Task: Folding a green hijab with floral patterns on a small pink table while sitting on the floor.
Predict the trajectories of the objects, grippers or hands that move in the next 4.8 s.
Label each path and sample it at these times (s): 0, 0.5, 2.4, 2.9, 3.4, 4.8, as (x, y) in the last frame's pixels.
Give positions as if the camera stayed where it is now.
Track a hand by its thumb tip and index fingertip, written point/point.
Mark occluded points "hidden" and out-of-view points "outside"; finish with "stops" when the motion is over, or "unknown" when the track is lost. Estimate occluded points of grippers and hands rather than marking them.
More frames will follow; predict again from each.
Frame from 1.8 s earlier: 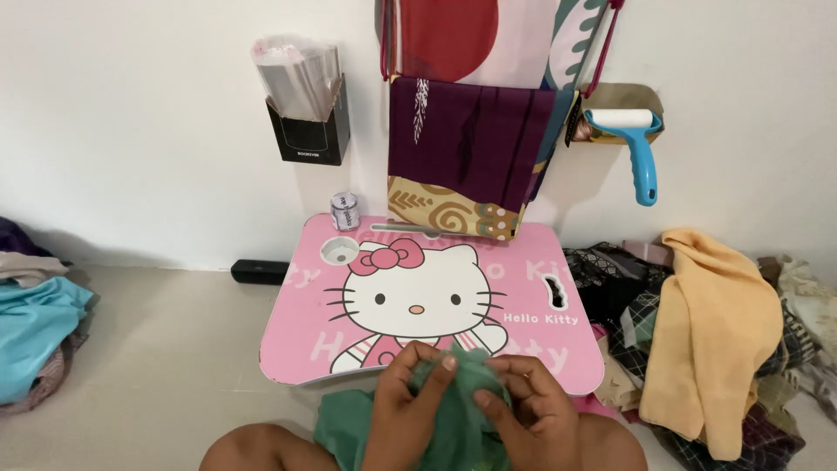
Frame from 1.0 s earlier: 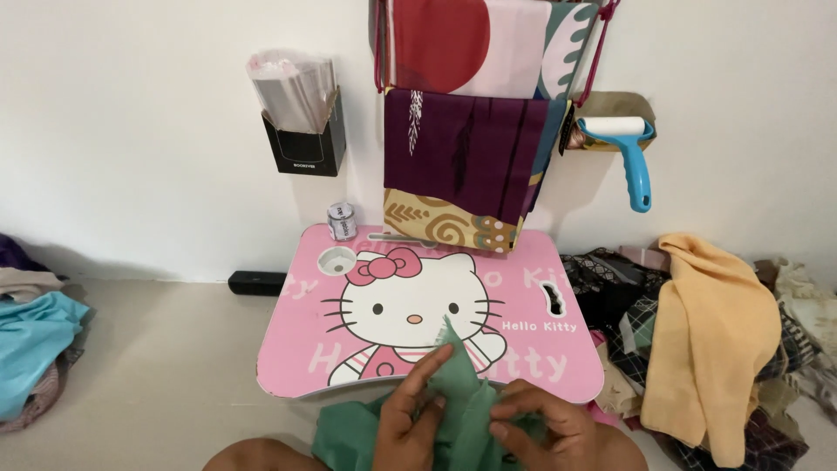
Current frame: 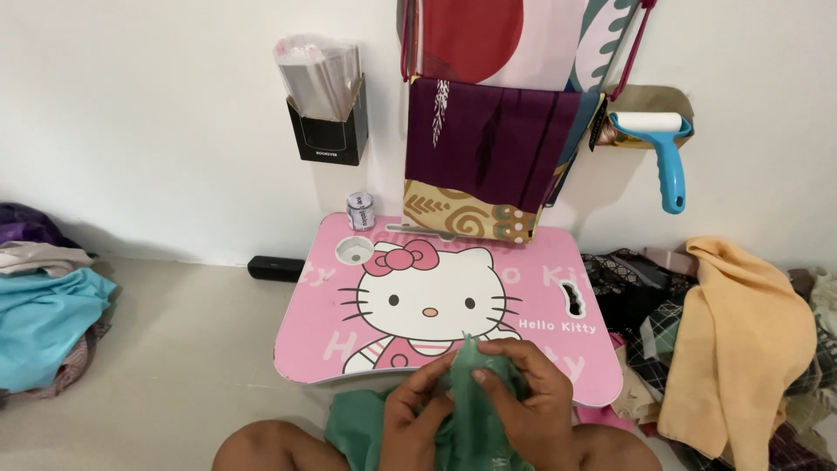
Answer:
green floral hijab: (471, 425) (470, 439) (538, 414) (497, 394) (443, 369) (411, 415)
left hand: (450, 404)/(458, 359) (471, 401)/(465, 372) (285, 406)/(305, 379) unknown

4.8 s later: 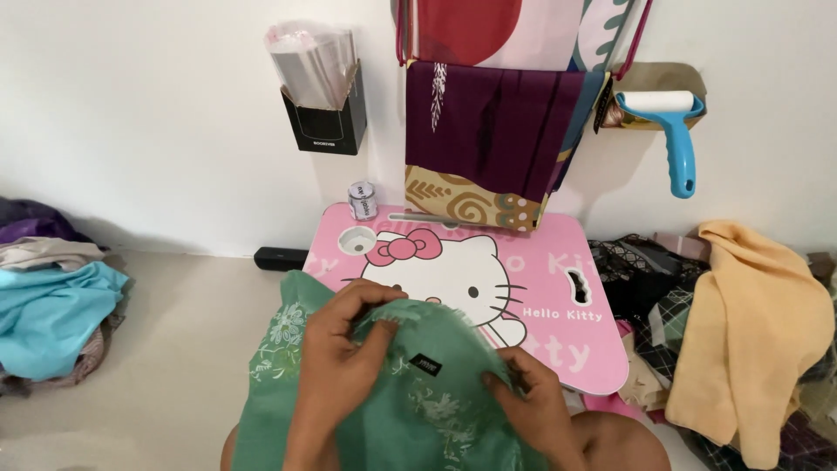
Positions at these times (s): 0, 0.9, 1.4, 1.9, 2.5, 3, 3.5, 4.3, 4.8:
green floral hijab: (405, 406) (264, 439) (372, 444) (298, 414) (360, 409) (392, 459) (385, 443) (416, 416) (518, 447)
left hand: (389, 328)/(402, 302) (90, 428)/(130, 441) unknown
right hand: (486, 382)/(489, 363) (489, 407)/(481, 384) (553, 367)/(558, 352) (577, 381)/(572, 380) (545, 400)/(553, 399) (522, 420)/(535, 407) (484, 449)/(481, 423) (575, 422)/(596, 398) outside/(771, 434)

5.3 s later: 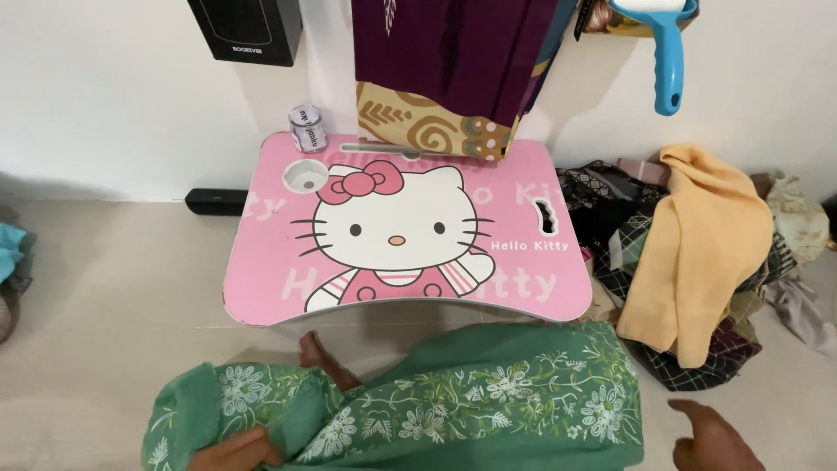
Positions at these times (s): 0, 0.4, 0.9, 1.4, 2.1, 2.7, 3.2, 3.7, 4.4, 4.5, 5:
green floral hijab: (425, 412) (378, 408) (356, 396) (369, 407) (370, 394) (374, 390) (367, 388) (367, 390) (403, 387) (396, 387) (372, 376)
left hand: (265, 463)/(270, 467) outside/(252, 466) (250, 451)/(232, 442) (275, 432)/(250, 420) (327, 347)/(319, 341) (330, 331)/(332, 318) (336, 328)/(338, 314) (331, 336)/(333, 322) (306, 390)/(290, 377) (278, 387)/(260, 378) (109, 357)/(82, 356)
right hand: (687, 452)/(671, 404) (388, 461)/(396, 432) (349, 462)/(351, 443) (418, 386)/(411, 389) (389, 418)/(398, 376) (435, 379)/(428, 362) (396, 394)/(406, 373) (412, 388)/(408, 364) (548, 395)/(549, 358) (572, 395)/(579, 352) (642, 387)/(645, 362)

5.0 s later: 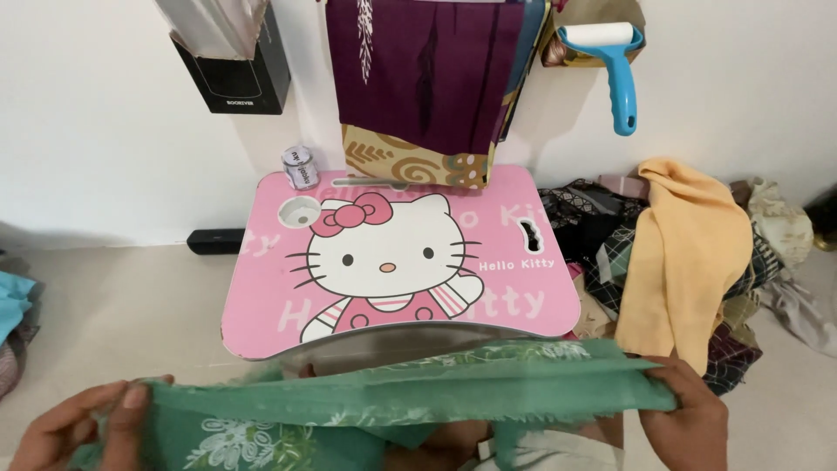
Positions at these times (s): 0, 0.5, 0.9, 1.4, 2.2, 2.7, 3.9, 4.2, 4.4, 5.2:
green floral hijab: (379, 399) (350, 398) (368, 400) (390, 409) (416, 418) (415, 416) (334, 430) (334, 432) (337, 429) (328, 434)
left hand: (132, 393)/(107, 394) (51, 390)/(29, 398) (333, 358)/(306, 312) (436, 338)/(438, 328) (441, 361)/(430, 350) (437, 360)/(420, 343) (477, 392)/(461, 346) (470, 374)/(457, 315) (467, 371)/(457, 320) (431, 371)/(434, 314)
right hand: (645, 396)/(645, 371) (595, 378)/(592, 366) (497, 384)/(480, 362) (462, 366)/(452, 352) (480, 365)/(478, 343) (483, 376)/(476, 362) (474, 354)/(476, 348) (467, 361)/(466, 364) (467, 349)/(460, 353) (467, 360)/(472, 328)

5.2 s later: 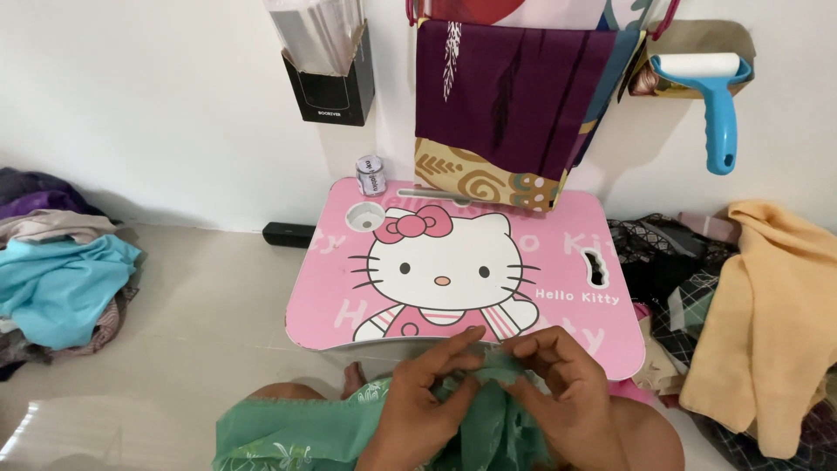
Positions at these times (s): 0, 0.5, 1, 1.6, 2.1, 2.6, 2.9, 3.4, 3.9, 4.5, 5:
green floral hijab: (366, 432) (367, 433) (420, 440) (414, 423) (421, 413) (439, 438) (412, 443) (444, 429) (451, 431) (456, 423) (463, 425)
left hand: (471, 390)/(481, 333) (475, 389)/(478, 337) (437, 364)/(458, 325) (328, 409)/(336, 397) (59, 416)/(63, 412) (261, 350)/(262, 339) (410, 345)/(415, 327) (442, 355)/(430, 352) (442, 367)/(434, 344) (444, 364)/(438, 356) (449, 368)/(450, 359)
right hand: (509, 386)/(518, 354) (510, 379)/(521, 362) (522, 362)/(524, 347) (628, 356)/(633, 335) unknown

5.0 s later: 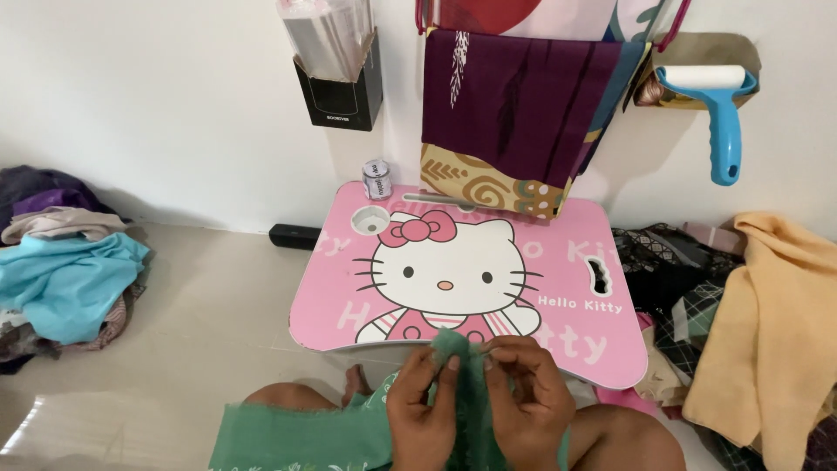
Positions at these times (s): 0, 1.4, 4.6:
green floral hijab: (468, 425) (461, 425) (484, 377)
left hand: (455, 369)/(456, 359) (442, 435)/(444, 397) (168, 271)/(185, 250)
right hand: (486, 369)/(495, 357) (571, 298)/(578, 288) outside/(805, 290)

